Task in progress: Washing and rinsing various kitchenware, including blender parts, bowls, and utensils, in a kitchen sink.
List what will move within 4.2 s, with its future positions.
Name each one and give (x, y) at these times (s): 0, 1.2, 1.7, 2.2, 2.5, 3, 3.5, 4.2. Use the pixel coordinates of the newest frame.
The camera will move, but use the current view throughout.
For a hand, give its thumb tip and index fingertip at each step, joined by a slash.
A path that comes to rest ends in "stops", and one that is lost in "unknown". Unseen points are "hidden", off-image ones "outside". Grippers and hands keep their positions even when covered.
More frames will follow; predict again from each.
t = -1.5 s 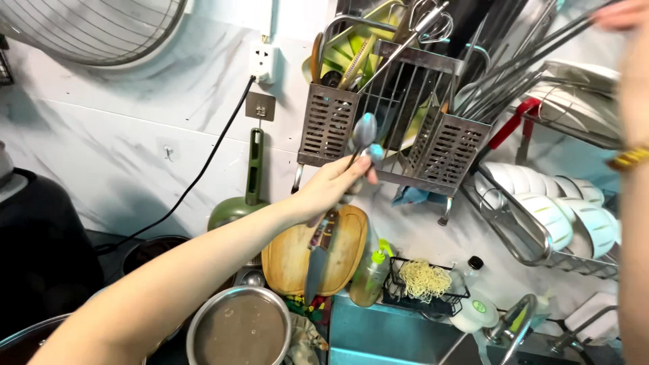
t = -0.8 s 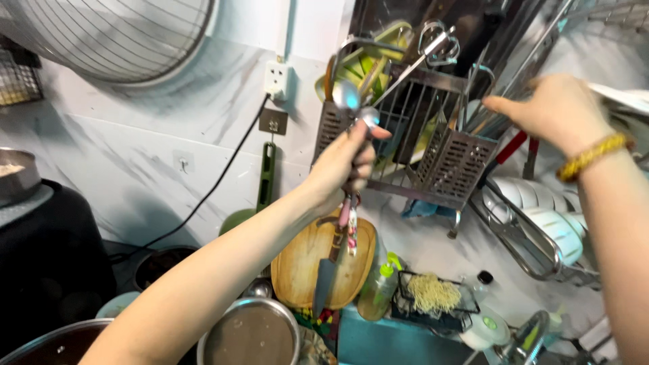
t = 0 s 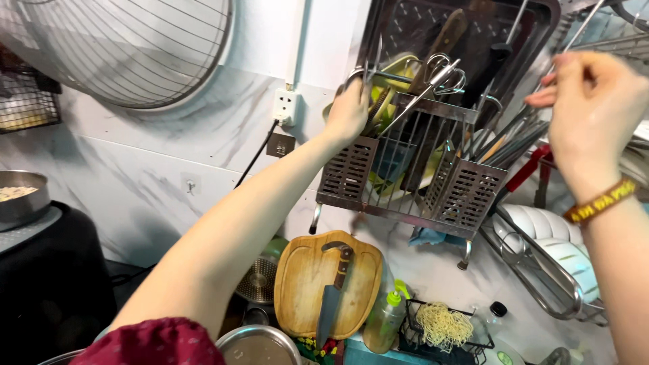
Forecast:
long-handled metal ladle: (255, 316) (255, 316) (255, 316) (261, 302) (266, 292) (276, 272) (480, 102) (476, 71)
left hand: (366, 85)/(371, 95) (363, 120)/(337, 64) (278, 225)/(278, 221) (267, 303)/(268, 305) (262, 305)/(264, 311) (278, 234)/(276, 225) (411, 142)/(360, 65) (396, 106)/(378, 60)
right hand: (564, 52)/(545, 68) (361, 97)/(351, 87) unknown

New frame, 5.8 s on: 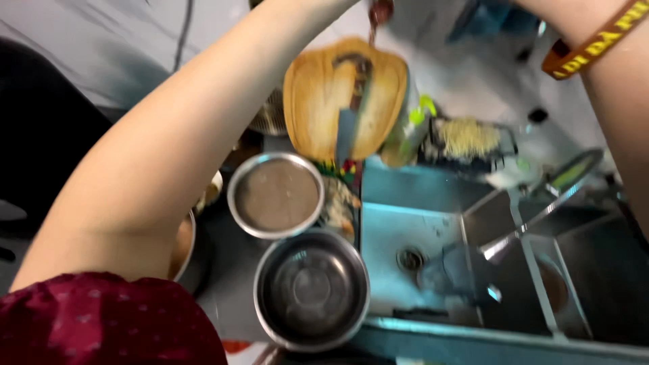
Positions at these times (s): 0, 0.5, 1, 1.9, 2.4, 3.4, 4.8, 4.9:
shiny wide-rimmed steel bowl: (276, 195) (276, 195) (276, 195) (279, 198) (275, 185) (286, 184) (287, 190) (287, 190)
darker steel mixing bowl: (311, 289) (311, 289) (311, 289) (309, 304) (309, 301) (300, 269) stops

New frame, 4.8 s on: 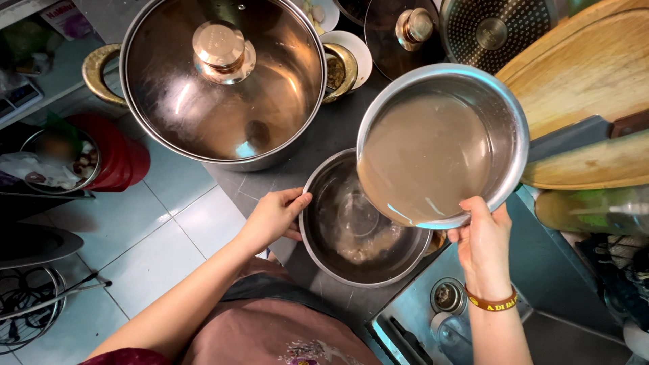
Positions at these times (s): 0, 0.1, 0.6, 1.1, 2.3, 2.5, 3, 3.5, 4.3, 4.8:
right hand: (461, 200)/(473, 190) (461, 201)/(472, 191) (459, 203)/(470, 195) (459, 204)/(469, 195) (467, 203)/(476, 197) (472, 203)/(480, 198) (473, 203)/(482, 197) (476, 201)/(485, 197) (479, 203)/(486, 203) (482, 204)/(488, 205)

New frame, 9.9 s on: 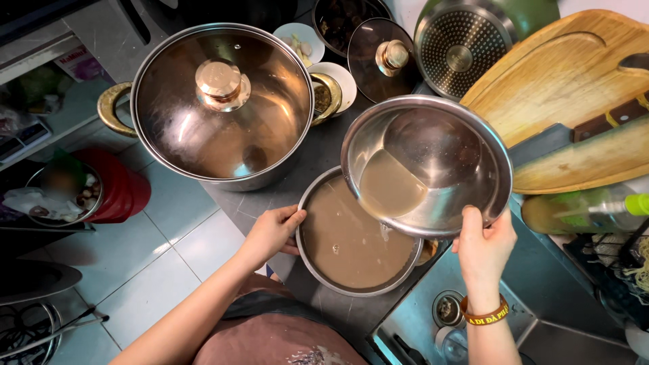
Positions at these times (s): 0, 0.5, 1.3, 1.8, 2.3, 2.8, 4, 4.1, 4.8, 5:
shiny wide-rimmed steel bowl: (427, 166) (428, 168) (425, 168) (423, 168) (422, 170) (419, 171) stops
left hand: (307, 210)/(303, 208) (309, 216)/(301, 188) (347, 248)/(361, 209) (356, 250)/(369, 212) (356, 248)/(369, 211) (359, 248)/(373, 213) (365, 246)/(372, 206) stops

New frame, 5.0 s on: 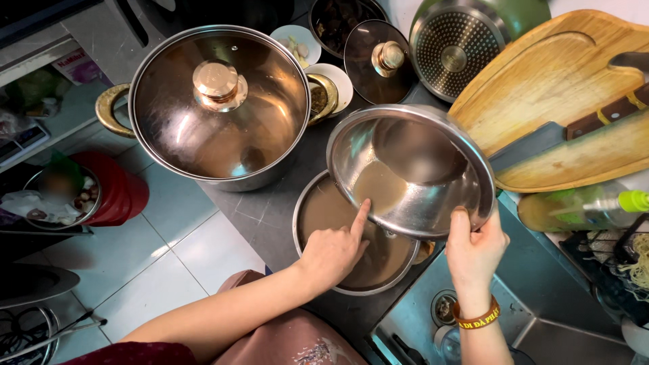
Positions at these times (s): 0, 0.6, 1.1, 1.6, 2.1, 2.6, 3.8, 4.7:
shiny wide-rimmed steel bowl: (411, 171) (409, 174) (409, 172) (408, 173) (409, 173) (413, 171) (413, 171) (550, 278)
left hand: (363, 245)/(365, 203) (364, 242)/(371, 208) (379, 222)/(371, 225) (366, 221)/(367, 211) (360, 235)/(365, 202) (358, 233)/(366, 201) (358, 234)/(366, 203) (377, 235)/(378, 229)
right hand: (463, 201)/(464, 220) (462, 201)/(463, 217) (452, 208)/(457, 223) (452, 208)/(455, 223) (460, 204)/(463, 220) (461, 204)/(465, 209) (464, 203)/(467, 205) (559, 342)/(568, 346)

